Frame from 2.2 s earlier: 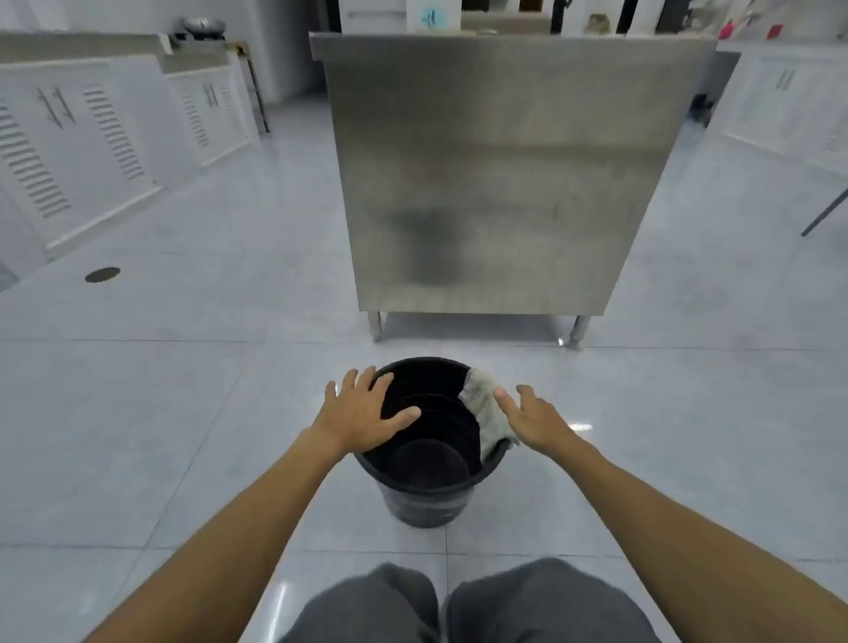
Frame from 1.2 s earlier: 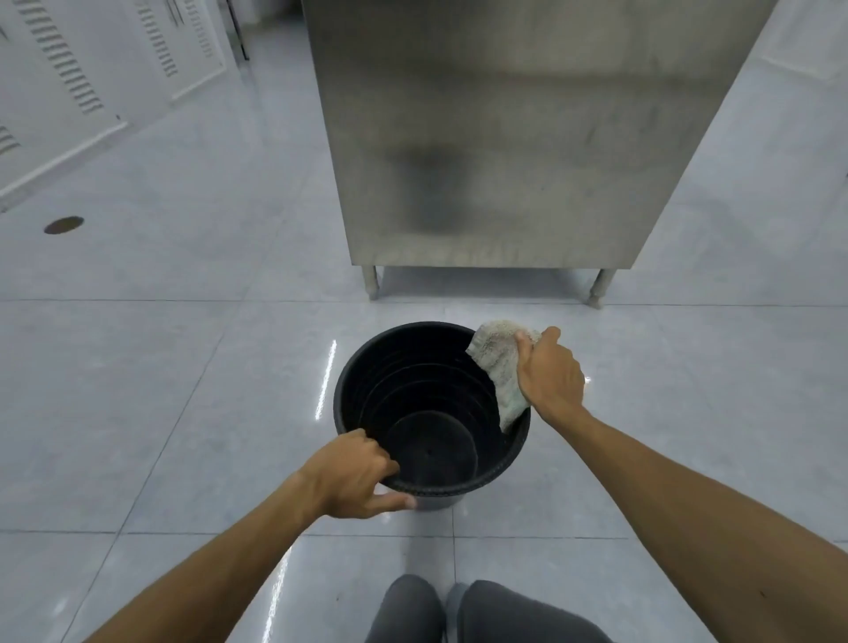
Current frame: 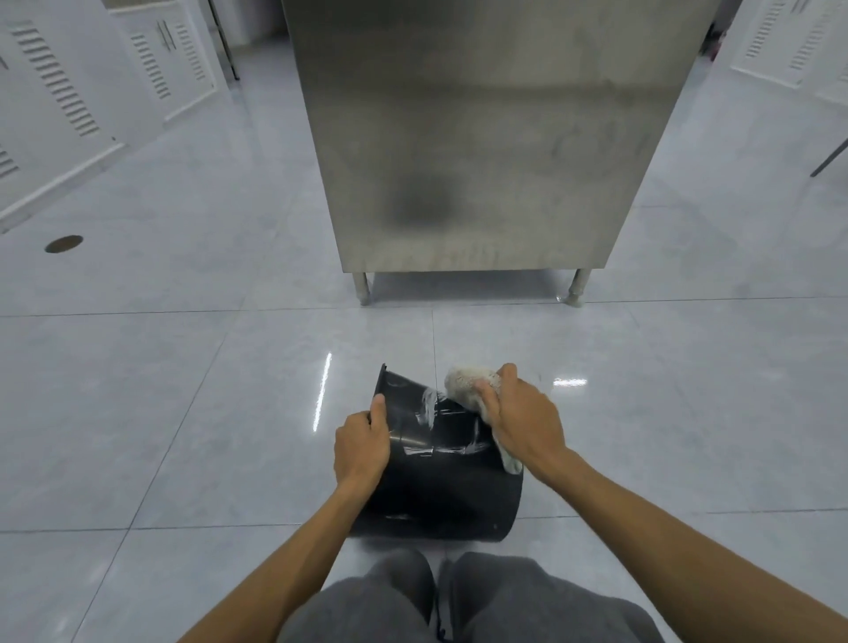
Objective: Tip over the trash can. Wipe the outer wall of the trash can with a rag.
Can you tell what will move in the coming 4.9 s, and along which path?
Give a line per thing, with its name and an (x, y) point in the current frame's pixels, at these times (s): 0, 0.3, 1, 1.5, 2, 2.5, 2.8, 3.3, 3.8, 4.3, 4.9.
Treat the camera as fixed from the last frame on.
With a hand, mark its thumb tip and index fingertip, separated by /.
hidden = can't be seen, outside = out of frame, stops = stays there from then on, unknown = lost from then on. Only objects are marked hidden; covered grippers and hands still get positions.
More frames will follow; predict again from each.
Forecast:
black plastic trash can: (441, 464) (435, 468) (436, 465) (438, 458) (439, 471) (441, 471) (441, 480) (446, 466) (441, 468) (441, 448) (437, 438)
off-white rag: (477, 400) (459, 428) (449, 446) (450, 429) (457, 417) (460, 421) (463, 428) (452, 452) (483, 421) (462, 435) (479, 389)
left hand: (377, 394)/(378, 439) (374, 403)/(389, 443) (410, 419)/(387, 382) (425, 428)/(398, 382) (416, 488)/(398, 397) (388, 504)/(408, 400) (395, 517)/(403, 411) (410, 515)/(413, 420) (437, 512)/(412, 406) (439, 492)/(407, 397) (441, 472)/(423, 391)
right hand: (479, 378)/(498, 387) (409, 446)/(428, 419) (444, 424)/(446, 409) (410, 403)/(432, 376) (426, 391)/(438, 394) (432, 398)/(438, 394) (434, 409)/(439, 393) (405, 461)/(426, 424) (453, 405)/(473, 387) (445, 414)/(457, 396) (462, 367)/(476, 356)

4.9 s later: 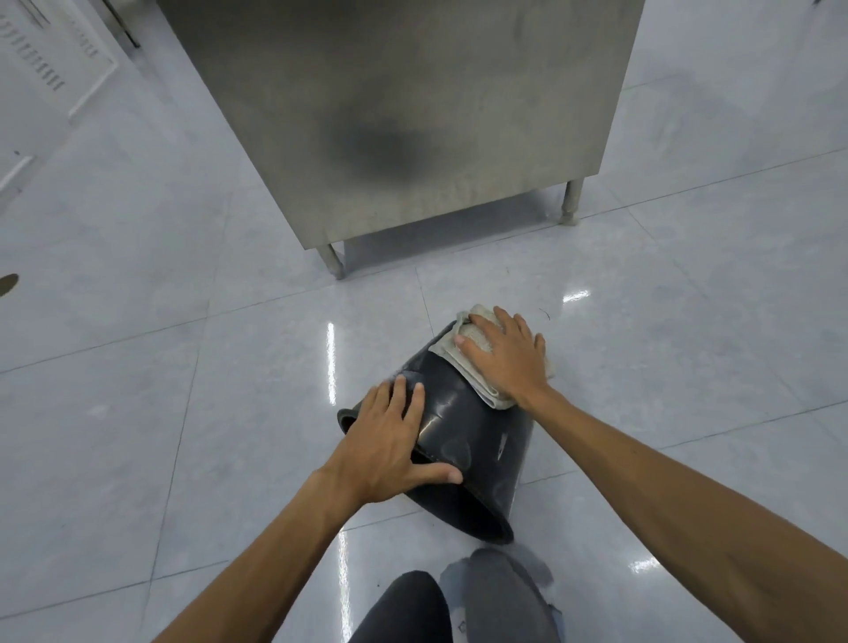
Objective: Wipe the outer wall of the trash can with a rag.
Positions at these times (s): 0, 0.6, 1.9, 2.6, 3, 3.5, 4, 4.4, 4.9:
black plastic trash can: (448, 424) (451, 421) (406, 416) (402, 414) (414, 426) (453, 435) (455, 439) (457, 437) (467, 428)
off-white rag: (484, 355) (484, 415) (434, 357) (438, 349) (451, 372) (489, 364) (482, 407) (496, 366) (522, 391)
left hand: (459, 473)/(419, 379) (456, 475)/(421, 385) (429, 458)/(378, 369) (419, 453)/(373, 370) (455, 484)/(417, 384) (435, 446)/(376, 396) (479, 467)/(406, 419) (493, 460)/(417, 402) (446, 433)/(400, 371)
right hand: (458, 337)/(472, 317) (468, 417)/(486, 378) (394, 357)/(397, 327) (408, 338)/(413, 316) (426, 360)/(427, 334) (482, 344)/(480, 323) (460, 419)/(443, 384) (458, 354)/(462, 333) (498, 373)/(506, 344)

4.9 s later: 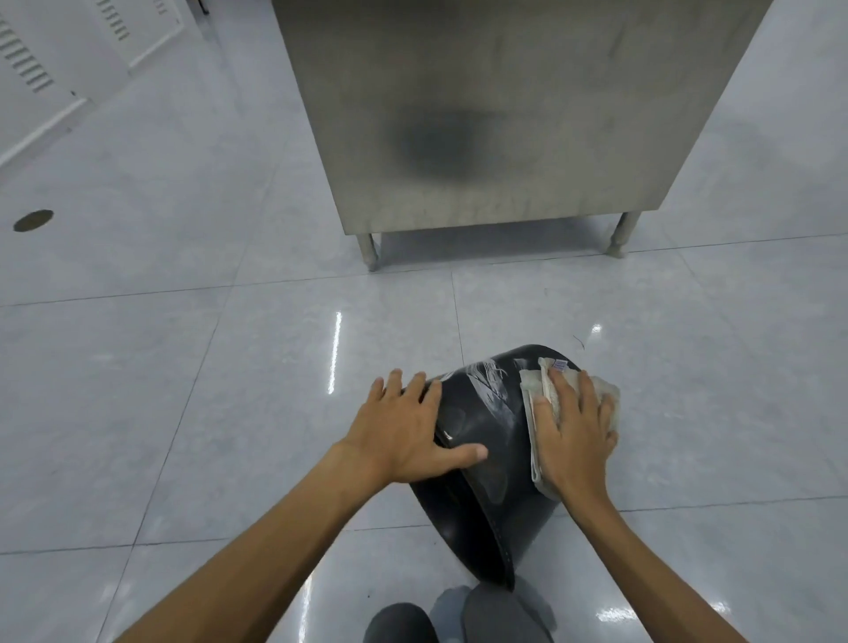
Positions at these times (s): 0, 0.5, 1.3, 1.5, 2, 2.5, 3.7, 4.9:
black plastic trash can: (501, 451) (521, 468) (539, 492) (536, 491) (541, 499) (556, 503) (545, 490) (557, 486)
off-white rag: (563, 422) (565, 462) (590, 432) (582, 449) (604, 447) (620, 492) (598, 468) (595, 471)
left hand: (484, 453)/(438, 378) (516, 516)/(472, 417) (532, 541)/(493, 432) (521, 547)/(491, 438) (517, 582)/(485, 475) (519, 512)/(483, 413) (539, 524)/(472, 416) (550, 534)/(486, 428)
right hand: (542, 398)/(551, 369) (527, 454)/(522, 409) (531, 396)/(528, 379) (521, 429)/(509, 398) (550, 415)/(541, 394) (568, 478)/(567, 435) (550, 468)/(545, 426) (545, 479)/(530, 437)

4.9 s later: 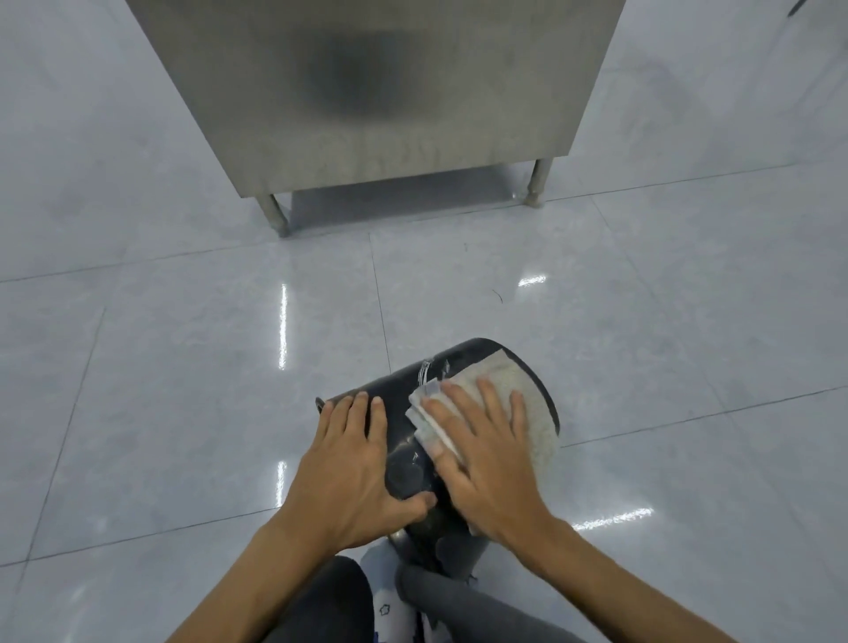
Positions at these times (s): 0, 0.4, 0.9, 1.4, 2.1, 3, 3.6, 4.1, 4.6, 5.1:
black plastic trash can: (448, 444) (446, 447) (445, 450) (451, 450) (451, 451) (449, 447) (450, 446) (466, 451) (453, 436) (446, 419)
off-white rag: (486, 424) (509, 395) (505, 406) (484, 432) (471, 441) (473, 435) (473, 436) (502, 448) (502, 435) (484, 413)
left hand: (436, 492)/(381, 394) (443, 495)/(388, 387) (444, 503)/(388, 386) (436, 505)/(389, 389) (426, 498)/(380, 380) (425, 500)/(378, 378) (427, 510)/(384, 388) (428, 469)/(397, 375) (431, 477)/(403, 384) (428, 495)/(399, 407)
right hand: (437, 439)/(426, 398) (464, 362)/(461, 341) (463, 385)/(453, 359) (428, 434)/(414, 401) (414, 462)/(398, 427) (416, 459)/(402, 424) (413, 464)/(397, 429) (455, 484)/(446, 436) (469, 469)/(462, 419) (440, 437)/(446, 390)

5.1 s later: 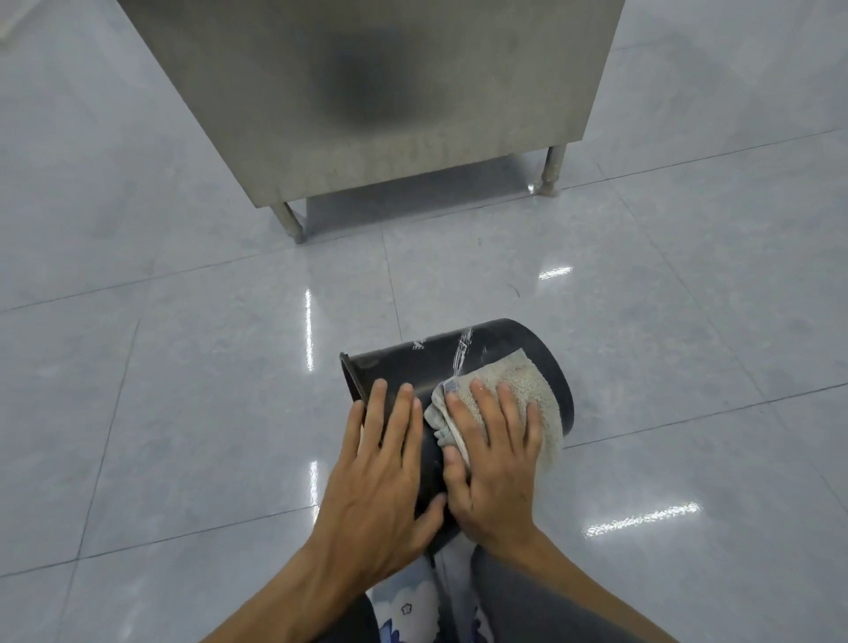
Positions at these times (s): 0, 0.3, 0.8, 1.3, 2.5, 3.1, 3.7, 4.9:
black plastic trash can: (457, 418) (456, 418) (449, 418) (452, 425) (444, 427) (440, 428) (441, 422) (444, 421)
off-white rag: (497, 411) (495, 416) (509, 384) (508, 371) (489, 380) (491, 365) (481, 407) (470, 404)
left hand: (442, 495)/(409, 407) (451, 521)/(405, 418) (444, 524)/(397, 410) (445, 534)/(402, 421) (433, 535)/(397, 411) (446, 540)/(403, 422) (445, 539)/(403, 422) (432, 530)/(399, 414)
right hand: (452, 436)/(457, 389) (452, 445)/(455, 398) (459, 363)/(460, 335) (464, 336)/(462, 321) (430, 345)/(436, 328) (441, 320)/(450, 330) (437, 375)/(440, 342) (434, 383)/(443, 346)

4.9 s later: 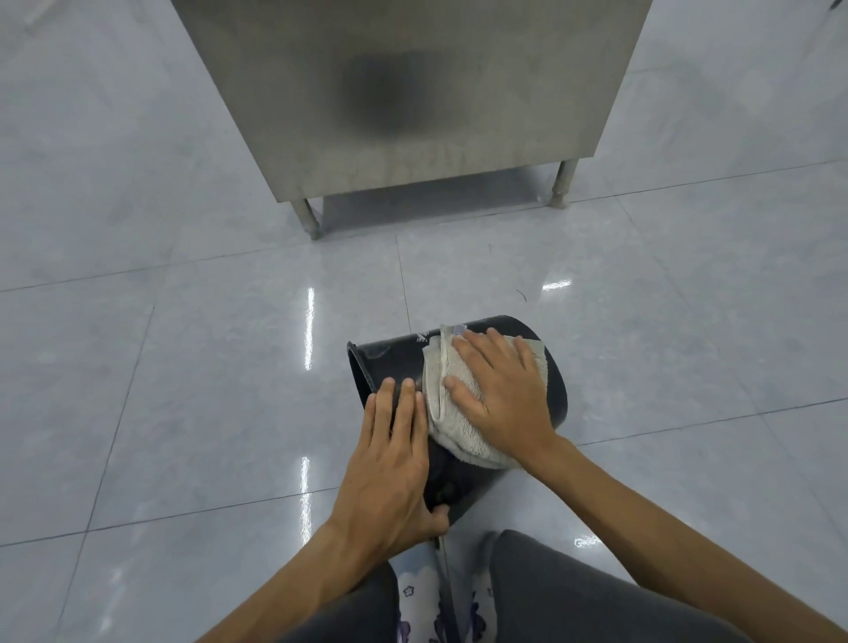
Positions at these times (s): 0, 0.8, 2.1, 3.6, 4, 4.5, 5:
black plastic trash can: (457, 408) (453, 409) (452, 410) (469, 444) (478, 444) (481, 442) (479, 456)
off-white rag: (482, 395) (477, 399) (487, 408) (534, 387) (542, 423) (534, 421) (532, 387)
left hand: (442, 510)/(415, 400) (436, 501)/(413, 386) (434, 503)/(414, 392) (455, 449)/(401, 371) (465, 454)/(404, 371) (478, 501)/(409, 378) (481, 513)/(409, 386)
right hand: (450, 372)/(458, 340) (447, 411)/(447, 358) (450, 414)/(437, 371) (497, 364)/(499, 339) (494, 434)/(507, 382) (487, 416)/(482, 375) (482, 370)/(490, 351)

